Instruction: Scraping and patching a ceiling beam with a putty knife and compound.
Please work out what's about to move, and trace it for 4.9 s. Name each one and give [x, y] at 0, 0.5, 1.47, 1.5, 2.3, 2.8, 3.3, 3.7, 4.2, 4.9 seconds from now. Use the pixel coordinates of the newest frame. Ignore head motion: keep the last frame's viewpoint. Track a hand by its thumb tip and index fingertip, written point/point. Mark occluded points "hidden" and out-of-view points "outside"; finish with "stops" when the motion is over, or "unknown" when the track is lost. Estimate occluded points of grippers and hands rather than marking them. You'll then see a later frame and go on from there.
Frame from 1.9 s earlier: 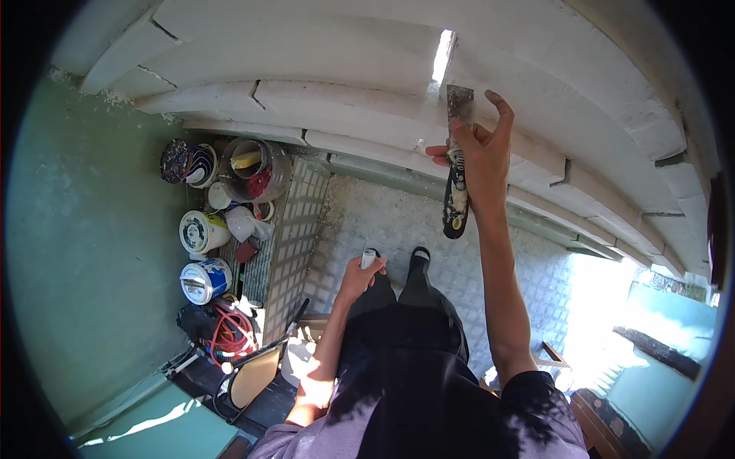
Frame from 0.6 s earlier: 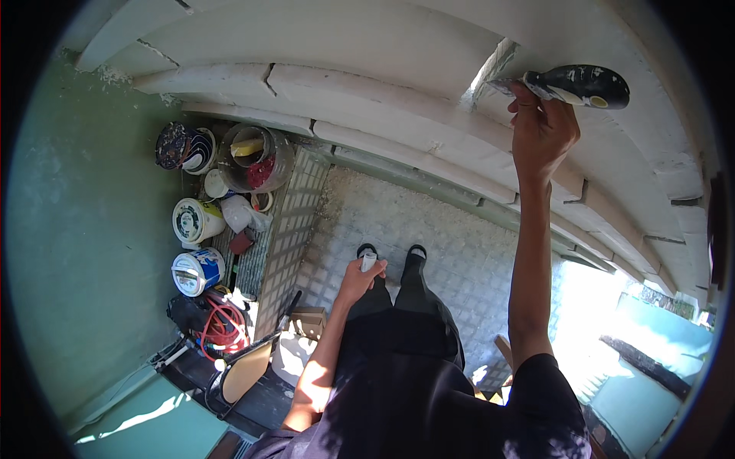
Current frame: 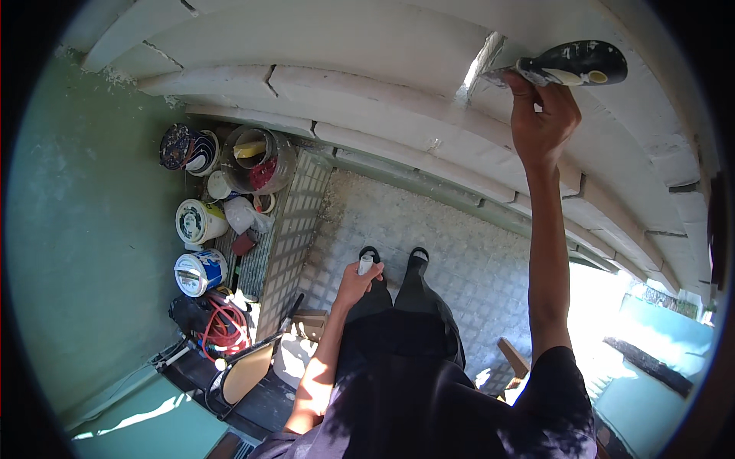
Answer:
black-handled putty knife: [555, 69] [537, 73] [520, 87] [521, 82] [518, 79] [502, 82] [502, 71] [471, 58] [512, 75] [513, 85]
small white tube: [365, 264] [364, 266] [362, 264] [362, 263] [357, 271] [354, 267] [350, 270] [351, 277] [351, 286] [350, 285]
left hand: [380, 265]/[379, 275] [379, 265]/[378, 274] [377, 264]/[376, 272] [377, 263]/[376, 270] [372, 270]/[371, 277] [368, 266]/[369, 276] [366, 271]/[366, 277] [366, 277]/[363, 284] [362, 291]/[357, 298] [358, 291]/[352, 292]
right hand: [504, 74]/[511, 66] [500, 77]/[503, 71] [489, 84]/[492, 79] [488, 85]/[492, 80] [484, 83]/[491, 76] [481, 88]/[482, 81] [479, 86]/[482, 84] [469, 87]/[475, 89] [493, 92]/[495, 89] [487, 102]/[491, 97]

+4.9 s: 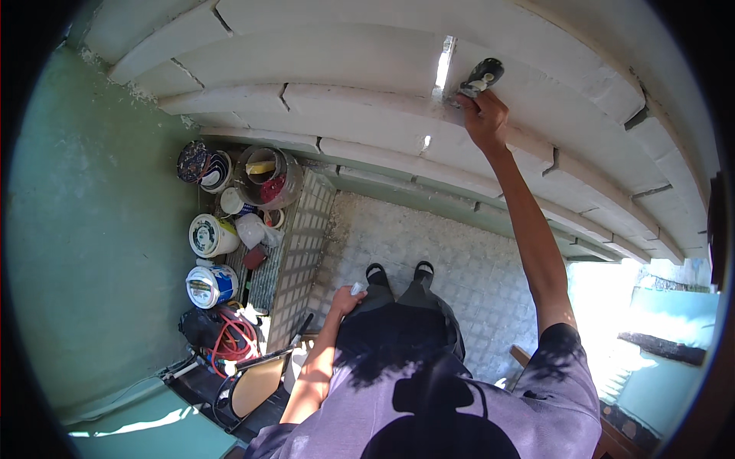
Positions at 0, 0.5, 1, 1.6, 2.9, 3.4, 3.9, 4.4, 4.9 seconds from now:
black-handled putty knife: [478, 79] [487, 92] [498, 97] [484, 85] [478, 79] [484, 94] [465, 88] [433, 82] [538, 143]
right hand: [458, 97]/[461, 92] [468, 99]/[471, 94] [472, 99]/[476, 95] [464, 95]/[464, 92] [465, 95]/[467, 94] [467, 99]/[466, 94] [459, 98]/[465, 99] [451, 96]/[457, 98] [514, 129]/[509, 125]

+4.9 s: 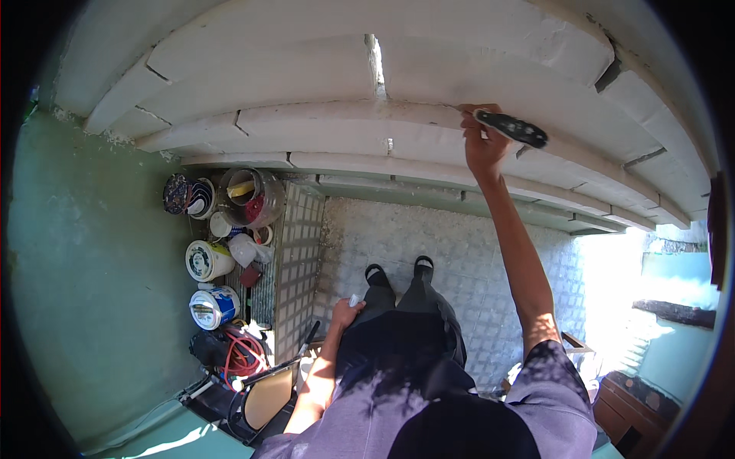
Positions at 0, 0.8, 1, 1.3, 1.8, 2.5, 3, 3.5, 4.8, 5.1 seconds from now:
black-handled putty knife: [501, 124] [509, 81] [495, 100] [493, 87] [494, 99] [481, 100] [486, 106] [486, 108] [536, 136] [532, 136]
small white tube: [354, 301] [363, 295] [365, 294] [365, 292] [363, 292] [362, 294] [358, 295] [357, 291] [365, 287] [368, 288]
left hand: [364, 304]/[357, 310] [373, 298]/[364, 304] [374, 297]/[366, 302] [373, 297]/[366, 301] [372, 297]/[365, 301] [370, 297]/[362, 302] [368, 297]/[361, 303] [367, 294]/[361, 299] [375, 291]/[367, 294] [378, 291]/[370, 294]
right hand: [471, 114]/[464, 110] [482, 85]/[483, 81] [475, 98]/[473, 94] [473, 95]/[471, 91] [470, 100]/[470, 97] [465, 103]/[461, 98] [462, 104]/[463, 102] [462, 110]/[463, 106] [518, 124]/[515, 123] [515, 129]/[514, 125]

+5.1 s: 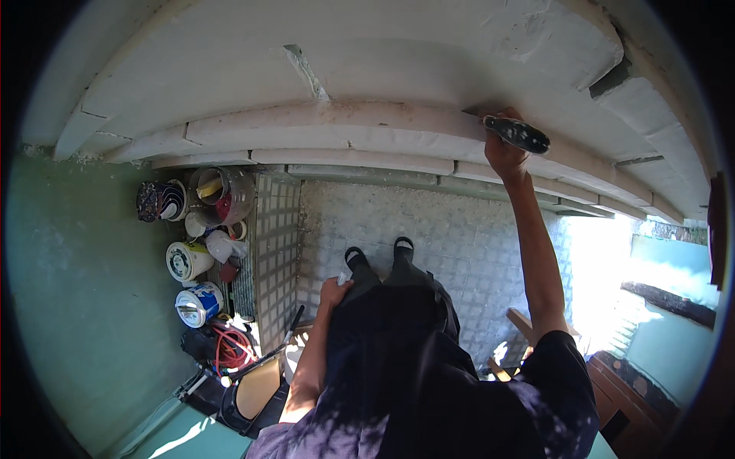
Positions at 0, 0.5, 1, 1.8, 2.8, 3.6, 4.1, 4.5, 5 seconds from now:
black-handled putty knife: [508, 130] [491, 129] [488, 133] [493, 127] [477, 109] [490, 100] [476, 112] [481, 117] [453, 114]
right hand: [488, 121]/[486, 118] [475, 122]/[465, 113] [468, 123]/[461, 112] [470, 111]/[462, 109] [448, 104]/[449, 104] [453, 100]/[451, 99] [446, 103]/[444, 104] [447, 101]/[445, 104] [438, 106]/[436, 107]

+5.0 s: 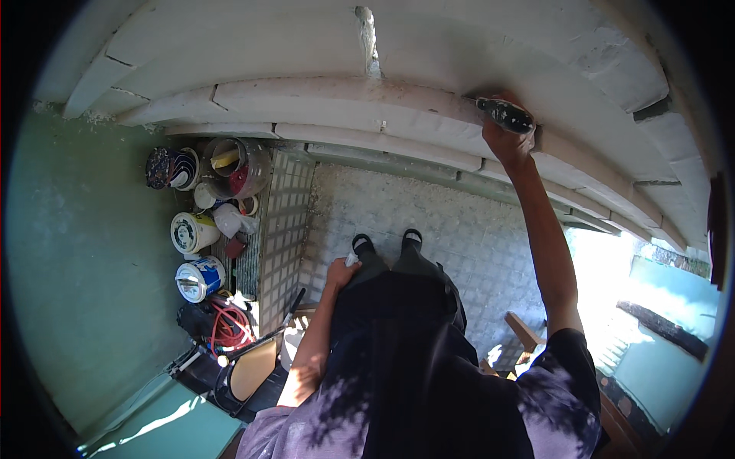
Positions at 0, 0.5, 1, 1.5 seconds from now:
black-handled putty knife: [500, 112] [571, 139] [534, 126] [506, 110]
right hand: [486, 103]/[485, 103] [541, 126]/[533, 131] [501, 108]/[502, 97] [494, 103]/[485, 95]

